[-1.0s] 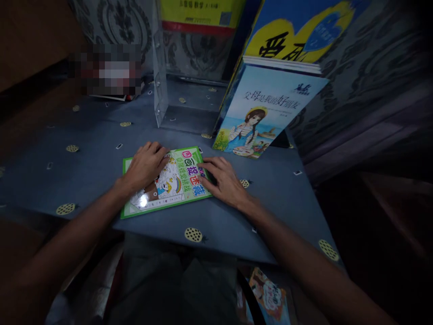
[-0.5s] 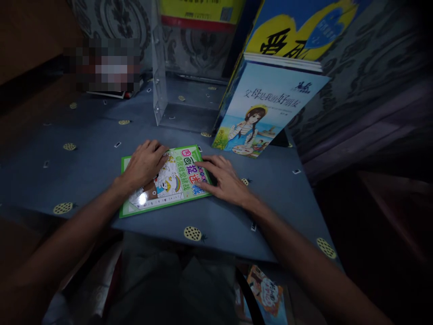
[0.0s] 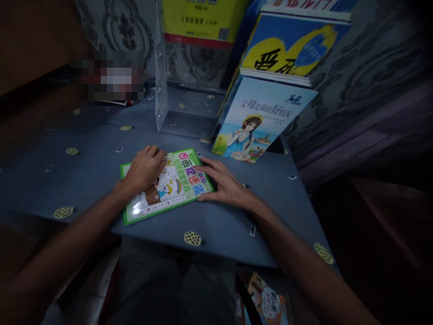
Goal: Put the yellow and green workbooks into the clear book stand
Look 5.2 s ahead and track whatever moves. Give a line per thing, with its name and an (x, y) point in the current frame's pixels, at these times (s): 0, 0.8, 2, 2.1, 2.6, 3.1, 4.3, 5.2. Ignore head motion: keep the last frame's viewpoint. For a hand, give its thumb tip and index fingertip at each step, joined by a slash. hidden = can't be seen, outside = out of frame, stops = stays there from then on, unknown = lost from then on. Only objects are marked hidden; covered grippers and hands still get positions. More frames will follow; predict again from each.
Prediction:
green picture workbook: (166, 184) (170, 189) (172, 186) (171, 186) (172, 187) (174, 185) (180, 172) (190, 157)
left hand: (165, 159)/(165, 157) (164, 155)/(163, 156) (189, 191)/(200, 192) (187, 194)/(200, 194) (180, 242)/(194, 230) (187, 220)/(196, 208) (161, 138)/(165, 134) (170, 161)/(177, 153)
right hand: (197, 200)/(192, 167) (206, 170)/(197, 165) (205, 172)/(199, 168) (204, 172)/(199, 168) (204, 172)/(198, 166) (202, 175)/(200, 171) (204, 171)/(197, 175) (221, 163)/(209, 162)

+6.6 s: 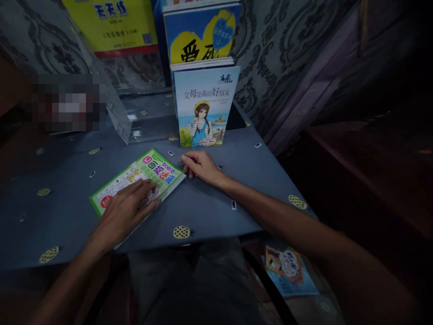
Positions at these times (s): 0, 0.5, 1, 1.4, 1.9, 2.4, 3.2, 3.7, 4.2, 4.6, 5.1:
green picture workbook: (137, 192) (137, 192) (139, 191) (139, 190) (139, 191) (136, 190) (134, 186) stops
left hand: (160, 200)/(158, 187) (151, 204)/(155, 192) (174, 193)/(172, 187) (173, 190)/(173, 188) (174, 191)/(174, 188) (164, 202)/(167, 189) (143, 233)/(139, 211) (145, 227)/(143, 213) (135, 220)/(142, 217) (134, 219)/(141, 216) (139, 227)/(143, 228)
right hand: (179, 157)/(179, 166) (178, 163)/(180, 172) (175, 167)/(177, 174) (176, 167)/(177, 174) (177, 164)/(177, 171) (173, 194)/(167, 189) (168, 162)/(166, 163) (164, 179)/(159, 177) (154, 205)/(148, 203) (154, 204)/(148, 203) (156, 209)/(149, 209)

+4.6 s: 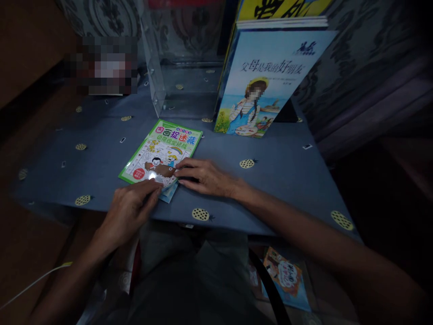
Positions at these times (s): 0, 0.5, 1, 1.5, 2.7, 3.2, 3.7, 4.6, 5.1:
left hand: (161, 190)/(166, 189) (164, 199)/(166, 200) (160, 203)/(165, 202) (167, 198)/(166, 195) (183, 138)/(193, 139) (187, 139)/(194, 139) (186, 141)/(189, 138) (194, 174)/(197, 167) (195, 179)/(199, 167)
right hand: (180, 181)/(173, 179) (181, 186)/(173, 185) (171, 207)/(169, 204) (199, 148)/(195, 140) (205, 148)/(193, 130) (192, 185)/(187, 176) (198, 178)/(194, 178) (210, 162)/(197, 154) (208, 171)/(195, 168)

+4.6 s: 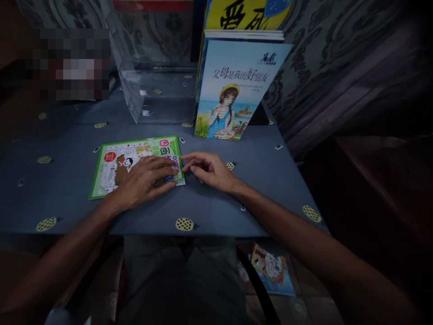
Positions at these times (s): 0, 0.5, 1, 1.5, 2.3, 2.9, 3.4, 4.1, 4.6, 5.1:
green picture workbook: (139, 166) (138, 166) (138, 166) (150, 188) (165, 180) (163, 174) (164, 173) (162, 175) stops
left hand: (175, 182)/(178, 174) (176, 187)/(180, 174) (140, 149)/(138, 142) (140, 162)/(139, 155) (138, 157)/(141, 152) (151, 144)/(152, 146) (166, 146)/(174, 142) (174, 144)/(185, 138) (157, 139)/(164, 132) (138, 149)/(135, 139)
right hand: (190, 168)/(177, 161) (188, 178)/(176, 176) (179, 189)/(174, 187) (196, 162)/(186, 159) (181, 168)/(179, 161) (181, 175)/(176, 165) (190, 167)/(183, 166) (190, 191)/(182, 176) (188, 192)/(182, 173) (188, 193)/(182, 163)

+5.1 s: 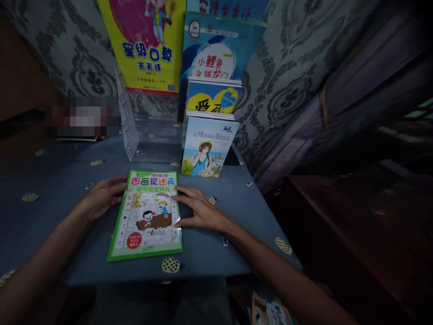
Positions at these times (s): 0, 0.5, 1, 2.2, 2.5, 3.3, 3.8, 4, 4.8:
green picture workbook: (149, 212) (150, 205) (151, 198) (151, 197) (152, 196) (150, 199) (146, 203) (140, 212) (134, 208)
left hand: (130, 186)/(129, 176) (134, 181)/(134, 174) (129, 179)/(130, 173) (129, 177)/(134, 175) (128, 177)/(134, 175) (128, 178)/(131, 175) (130, 175)/(131, 169) (133, 179)/(134, 170) (156, 221)/(158, 212)
right hand: (174, 229)/(170, 198) (173, 218)/(170, 190) (175, 207)/(171, 185) (174, 204)/(174, 179) (175, 203)/(180, 174) (174, 208)/(173, 191) (168, 204)/(167, 195) (166, 220)/(163, 218) (182, 192)/(177, 187)

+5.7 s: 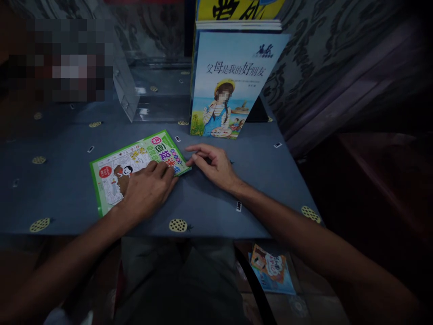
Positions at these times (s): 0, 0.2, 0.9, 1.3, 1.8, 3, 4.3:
green picture workbook: (139, 171) (139, 170) (140, 173) (148, 179) (151, 175) (150, 172) (151, 168)
left hand: (177, 178)/(174, 180) (176, 178)/(173, 179) (138, 155)/(145, 149) (134, 153)/(132, 156) (127, 159)/(128, 151) (121, 143)/(120, 135) (126, 135)/(138, 138)
right hand: (191, 156)/(182, 151) (190, 157)/(182, 153) (181, 175)/(178, 174) (187, 156)/(181, 151) (165, 159)/(164, 145) (153, 176)/(157, 154) (168, 141)/(168, 142)

